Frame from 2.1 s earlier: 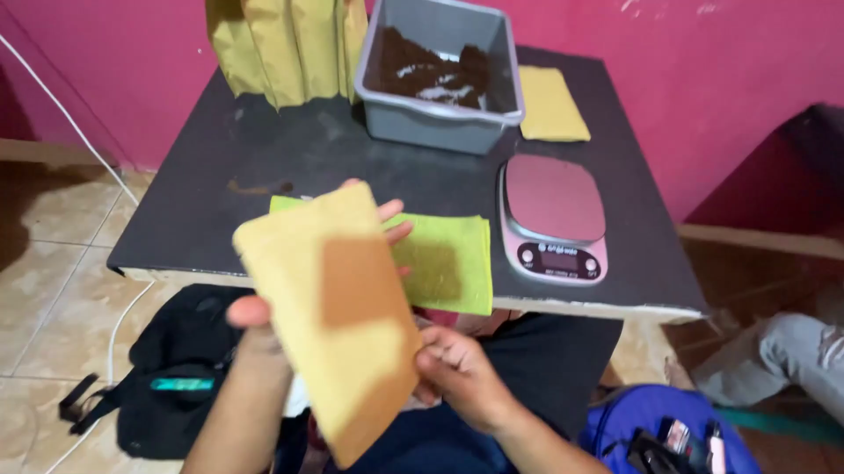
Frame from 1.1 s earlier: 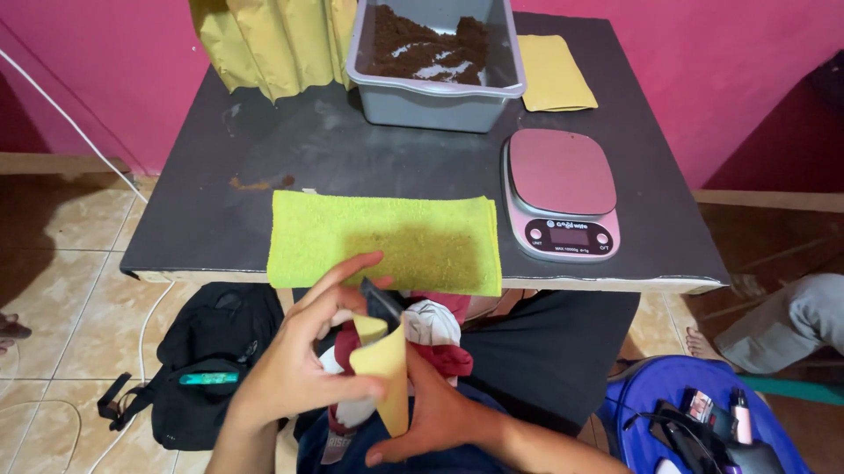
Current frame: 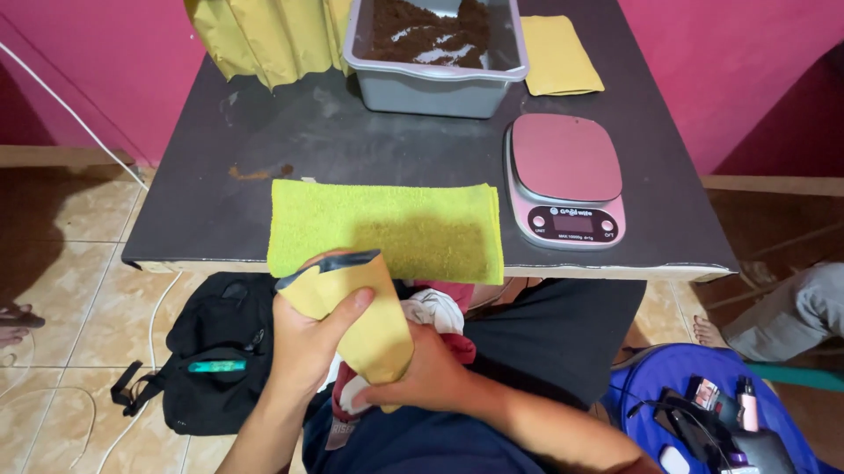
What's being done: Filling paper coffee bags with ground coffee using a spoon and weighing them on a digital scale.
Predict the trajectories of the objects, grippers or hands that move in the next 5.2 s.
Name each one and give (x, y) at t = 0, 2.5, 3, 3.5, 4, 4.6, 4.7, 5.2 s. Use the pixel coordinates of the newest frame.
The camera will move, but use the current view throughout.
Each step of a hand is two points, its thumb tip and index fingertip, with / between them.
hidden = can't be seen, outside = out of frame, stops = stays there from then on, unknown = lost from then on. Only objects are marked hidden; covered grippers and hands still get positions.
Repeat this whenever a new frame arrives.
yellow-brown paper coffee pouch: (359, 320) hidden hidden (347, 96) (344, 86) (319, 84) (324, 88) (322, 99)
right hand: (359, 394)/(364, 321) (446, 318)/(440, 326) (439, 310)/(435, 278) (442, 298)/(443, 282) (440, 331)/(425, 316) (495, 51)/(499, 39) (494, 56)/(499, 53) (504, 12)/(499, 2)

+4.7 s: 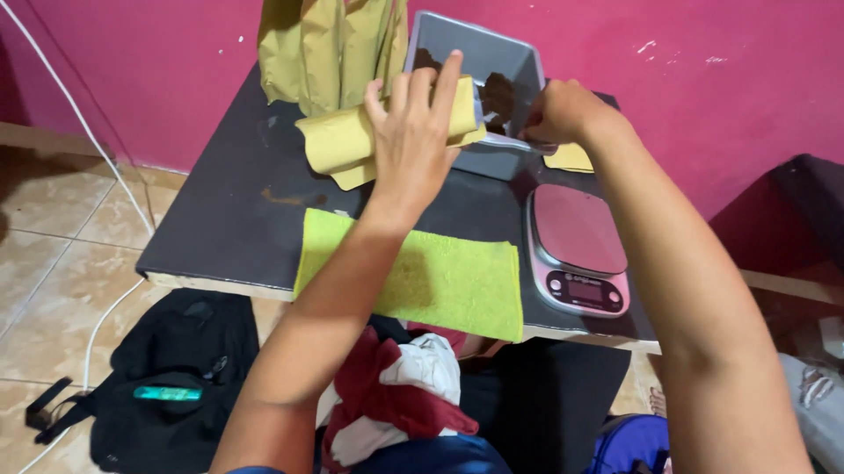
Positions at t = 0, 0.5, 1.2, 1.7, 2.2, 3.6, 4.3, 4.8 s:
yellow-brown paper coffee pouch: (386, 129) (378, 138) (384, 136) (378, 133) (355, 120) (356, 118) (357, 116) (361, 109)
white plastic spoon: hidden (496, 109) (473, 121) (468, 121) (474, 107) (431, 45) (443, 45) outside
left hand: (457, 139)/(450, 52) (435, 141)/(440, 59) (461, 146)/(420, 56) (460, 139)/(419, 58) (438, 120)/(388, 41) (443, 118)/(388, 36) (439, 114)/(385, 36) (435, 118)/(379, 33)
right hand: (527, 127)/(530, 125) (533, 90)/(529, 81) (484, 132)/(470, 138) (473, 125)/(467, 136) (494, 99)/(491, 110) (434, 56)/(429, 63) (460, 39)/(461, 40) outside

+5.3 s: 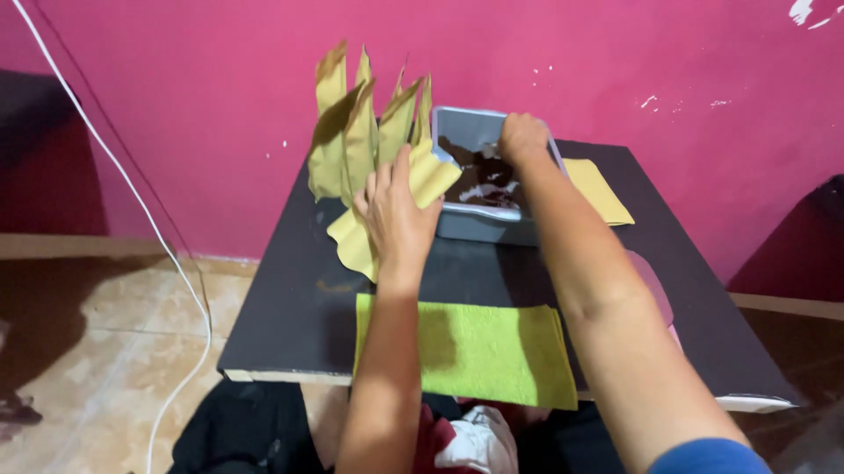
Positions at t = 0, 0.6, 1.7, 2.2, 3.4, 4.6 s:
white plastic spoon: (500, 135) (486, 178) (501, 162) (510, 132) (490, 127) (479, 204)
right hand: (508, 136)/(515, 132) (503, 169)/(501, 169) (525, 155)/(518, 163) (529, 121)/(533, 136) (517, 116)/(515, 118) (489, 193)/(489, 199)

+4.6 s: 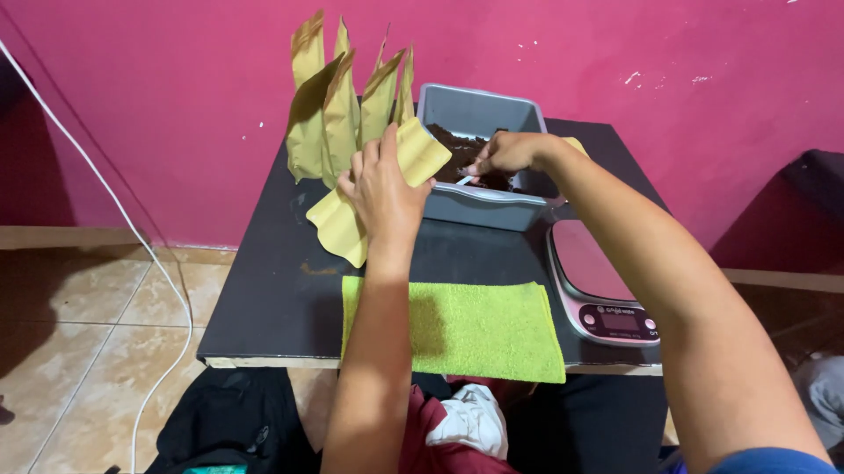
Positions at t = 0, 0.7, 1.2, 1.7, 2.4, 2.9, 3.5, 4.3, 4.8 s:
white plastic spoon: (464, 180) (486, 114) (435, 123) (457, 116) (459, 163) (494, 167) (470, 167) (474, 108) (434, 118)
right hand: (474, 169)/(474, 175) (504, 102)/(508, 116) (434, 130)/(429, 127) (482, 101)/(482, 103) (469, 161)/(468, 155) (517, 136)/(520, 139) (488, 162)/(483, 167) (500, 91)/(500, 105) (432, 130)/(422, 127)

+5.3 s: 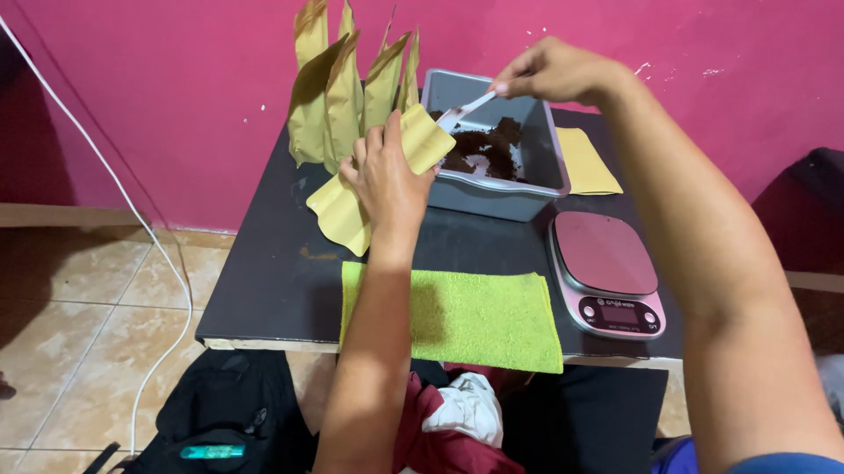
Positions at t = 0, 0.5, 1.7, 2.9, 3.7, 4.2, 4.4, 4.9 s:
white plastic spoon: (463, 111) hidden (504, 120) (492, 149) (522, 125) (488, 161) (525, 149) (497, 163)
left hand: (437, 171)/(398, 115) (432, 177)/(397, 117) (437, 173)/(402, 119) (438, 175)/(404, 119) (441, 174)/(410, 117) (442, 177)/(413, 123) (443, 171)/(415, 116) (446, 169)/(414, 117)
right hand: (497, 93)/(490, 91) (488, 117)/(494, 112) (520, 117)/(530, 112) (521, 162)/(519, 159) (554, 122)/(553, 124) (502, 156)/(504, 157) (542, 123)/(543, 115) (494, 160)/(507, 152)

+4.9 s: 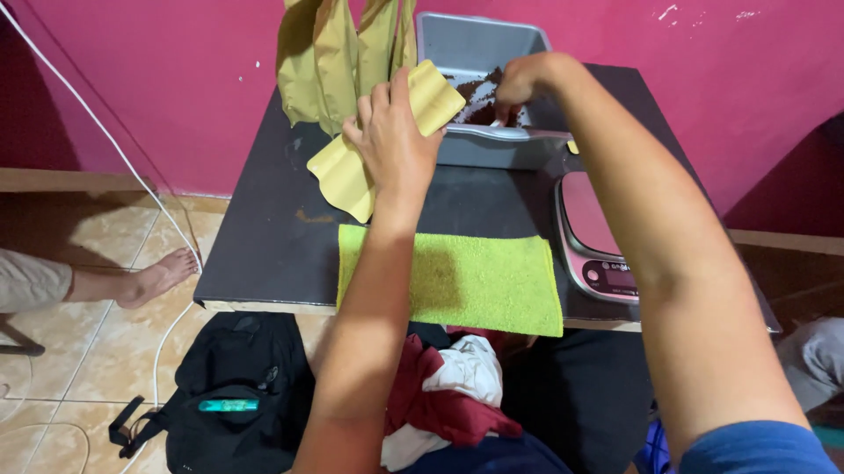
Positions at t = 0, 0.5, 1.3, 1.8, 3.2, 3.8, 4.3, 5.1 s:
yellow-brown paper coffee pouch: (385, 140) (382, 135) (386, 134) (384, 136) (449, 127) (498, 134) (484, 141) (487, 142)
white plastic spoon: (498, 122) (486, 114) (505, 53) (443, 69) hidden hidden hidden hidden
left hand: (442, 130)/(406, 71) (441, 129)/(399, 66) (445, 127)/(394, 56) (445, 125)/(388, 52) (478, 99)/(422, 44) (523, 122)/(460, 48) (441, 176)/(436, 174) (445, 195)/(446, 194)
right hand: (496, 120)/(510, 110) (499, 107)/(499, 116) (530, 32)/(535, 52) (451, 77)/(453, 74) (565, 100)/(573, 86) (491, 185)/(508, 129) (483, 198)/(499, 185) (495, 198)/(510, 202)

